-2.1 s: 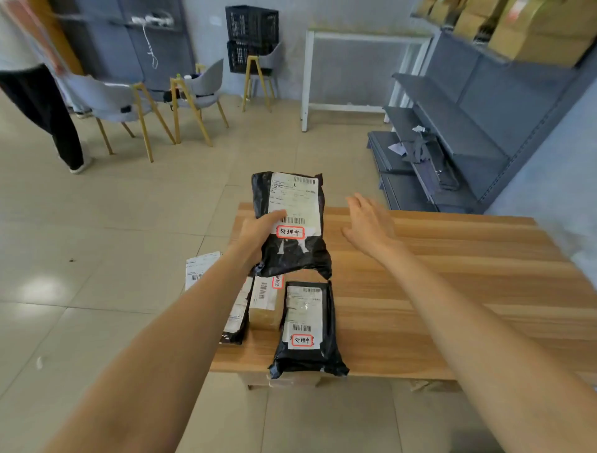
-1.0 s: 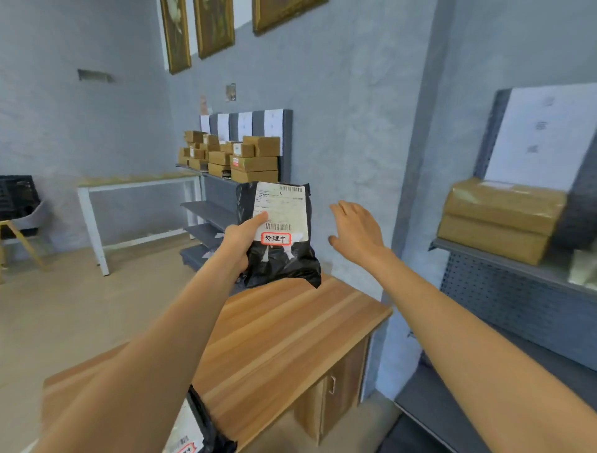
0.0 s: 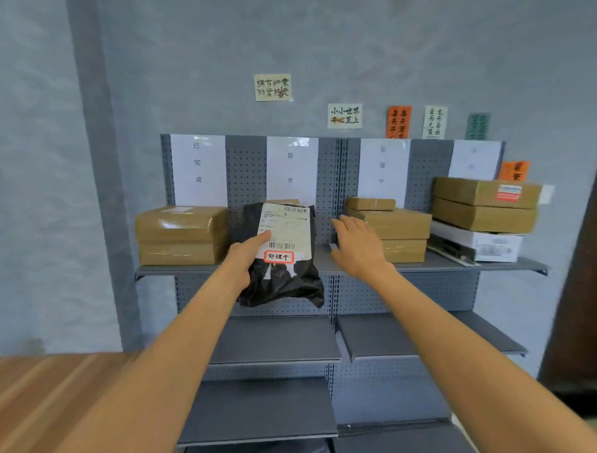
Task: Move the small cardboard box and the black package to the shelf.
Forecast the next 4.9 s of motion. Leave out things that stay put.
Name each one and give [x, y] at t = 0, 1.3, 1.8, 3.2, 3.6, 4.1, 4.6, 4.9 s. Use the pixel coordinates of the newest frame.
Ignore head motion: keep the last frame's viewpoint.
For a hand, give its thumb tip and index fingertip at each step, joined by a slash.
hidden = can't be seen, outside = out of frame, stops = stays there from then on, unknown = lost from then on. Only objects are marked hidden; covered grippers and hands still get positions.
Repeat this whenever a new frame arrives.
black plastic package with white label: [282, 254] [422, 253] [409, 219] [467, 244] [464, 262] [461, 258] [454, 257] [455, 256]
left hand: [274, 236]/[275, 243] [412, 237]/[408, 243] [402, 206]/[400, 210] [457, 234]/[452, 240] [456, 252]/[450, 258] [452, 250]/[447, 256] [444, 253]/[438, 257] [446, 249]/[440, 255]
right hand: [335, 246]/[335, 216] [456, 251]/[456, 228] [443, 218]/[444, 197] [486, 228]/[479, 215] [492, 246]/[484, 231] [483, 238]/[472, 222] [479, 240]/[467, 226] [480, 243]/[468, 227]

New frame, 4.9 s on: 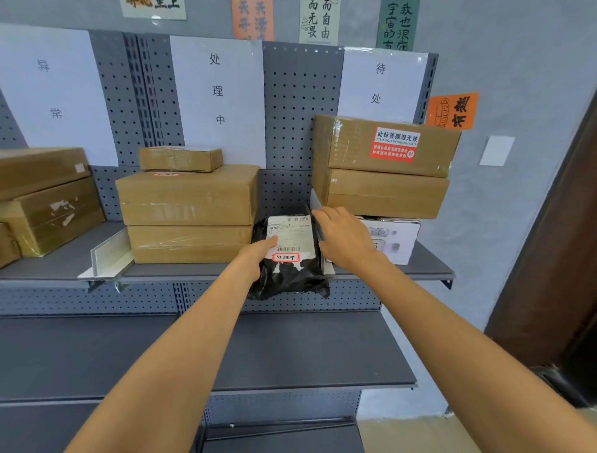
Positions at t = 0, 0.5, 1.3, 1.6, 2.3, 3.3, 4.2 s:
black plastic package with white label: [290, 255] [288, 256] [282, 261] [285, 250] [283, 231] [263, 256] hidden
left hand: [281, 241]/[278, 250] [280, 252]/[267, 257] [277, 260]/[267, 285] [283, 271]/[278, 266] [285, 247]/[279, 248] [191, 247]/[182, 233] unknown
right hand: [327, 235]/[315, 205] [316, 235]/[307, 204] [301, 237]/[294, 206] [307, 236]/[301, 204] [312, 231]/[301, 204] [249, 229]/[237, 205] unknown

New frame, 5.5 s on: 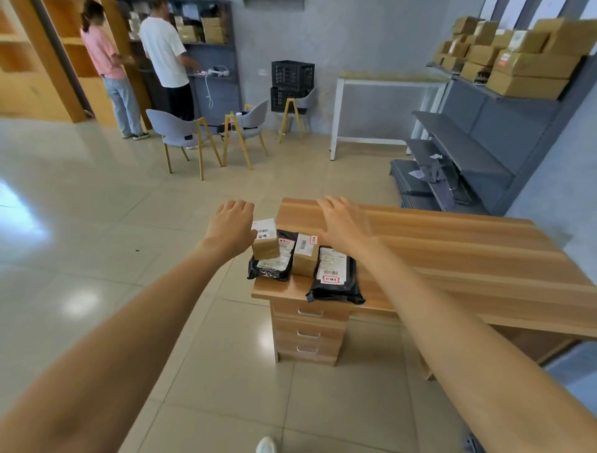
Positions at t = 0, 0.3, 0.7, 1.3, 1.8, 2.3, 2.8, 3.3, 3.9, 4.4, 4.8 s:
small cardboard box with black-lettered white label: [265, 238] [265, 238] [265, 238] [263, 235] [266, 232] [271, 177] [312, 135] [439, 143] outside hidden hidden
left hand: [253, 226]/[249, 203] [247, 213]/[244, 196] [247, 212]/[236, 208] [265, 223]/[264, 234] [268, 223]/[269, 231] [272, 166]/[274, 172] [316, 120]/[316, 128] [456, 121]/[452, 132] unknown
right hand: [322, 224]/[320, 194] [299, 211]/[293, 189] [285, 211]/[282, 194] [283, 217]/[280, 204] [286, 220]/[284, 208] [298, 178]/[297, 163] [359, 139]/[363, 121] [518, 159]/[547, 119] unknown

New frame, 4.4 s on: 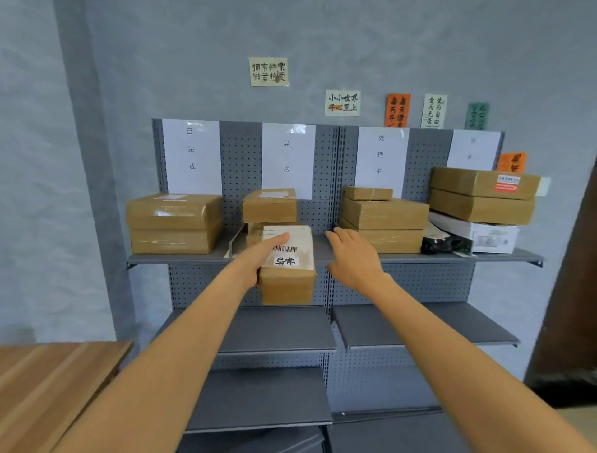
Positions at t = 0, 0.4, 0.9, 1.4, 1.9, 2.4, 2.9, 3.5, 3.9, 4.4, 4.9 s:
small cardboard box with black-lettered white label: [287, 263] [315, 262] [322, 249] [320, 243] [317, 247] [317, 248] [317, 247] [322, 239] [318, 234] [315, 227] [312, 226]
left hand: [292, 239]/[291, 245] [323, 238]/[321, 245] [329, 229]/[325, 236] [325, 225]/[323, 231] [322, 231]/[319, 237] [320, 231]/[318, 237] [322, 219]/[302, 234] [342, 238]/[305, 234] [335, 233]/[307, 229] [328, 224]/[302, 223] [326, 226]/[298, 221]
right hand: [330, 258]/[328, 228] [363, 256]/[360, 231] [356, 235]/[351, 215] [346, 226]/[341, 211] [342, 228]/[337, 213] [341, 229]/[336, 214] [339, 228]/[334, 213] [340, 230]/[337, 213] [340, 226]/[336, 212] [334, 221]/[331, 212] [335, 227]/[332, 217]

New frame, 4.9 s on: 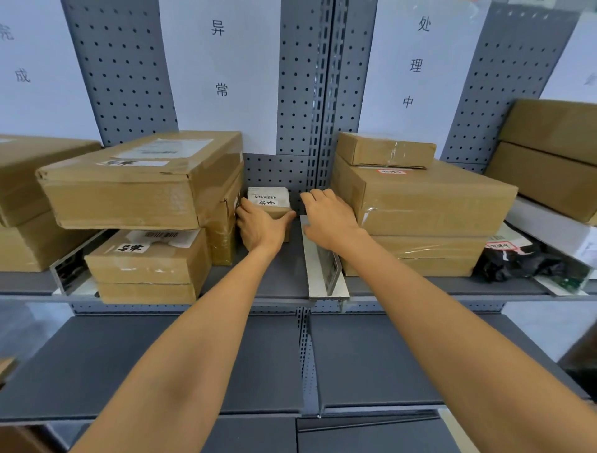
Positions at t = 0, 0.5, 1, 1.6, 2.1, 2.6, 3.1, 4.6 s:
left hand: [296, 212]/[242, 200] [271, 219]/[258, 197] [224, 308]/[215, 281] unknown
right hand: [309, 219]/[305, 197] [311, 222]/[303, 193] [311, 298]/[308, 252] outside unknown

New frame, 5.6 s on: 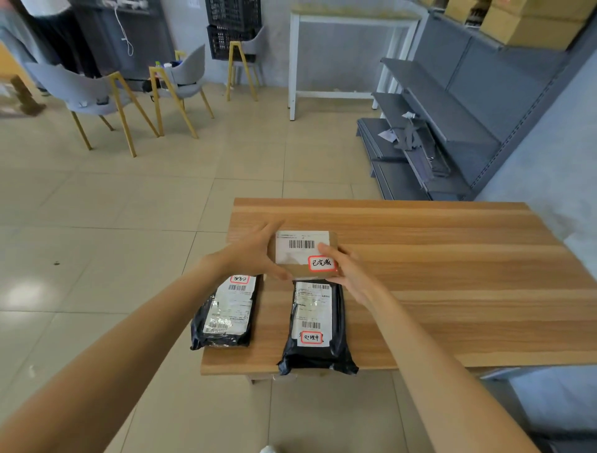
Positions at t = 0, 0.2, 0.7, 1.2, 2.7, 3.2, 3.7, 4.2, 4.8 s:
small cardboard box with red-bordered sticker: [305, 253] [305, 242] [297, 225] [366, 174] hidden hidden hidden hidden hidden
left hand: [290, 278]/[283, 220] [284, 215]/[268, 218] [280, 199]/[289, 216] [355, 134]/[361, 160] unknown
right hand: [314, 248]/[315, 247] [320, 243]/[321, 238] [334, 215]/[341, 213] [439, 197]/[461, 158] unknown

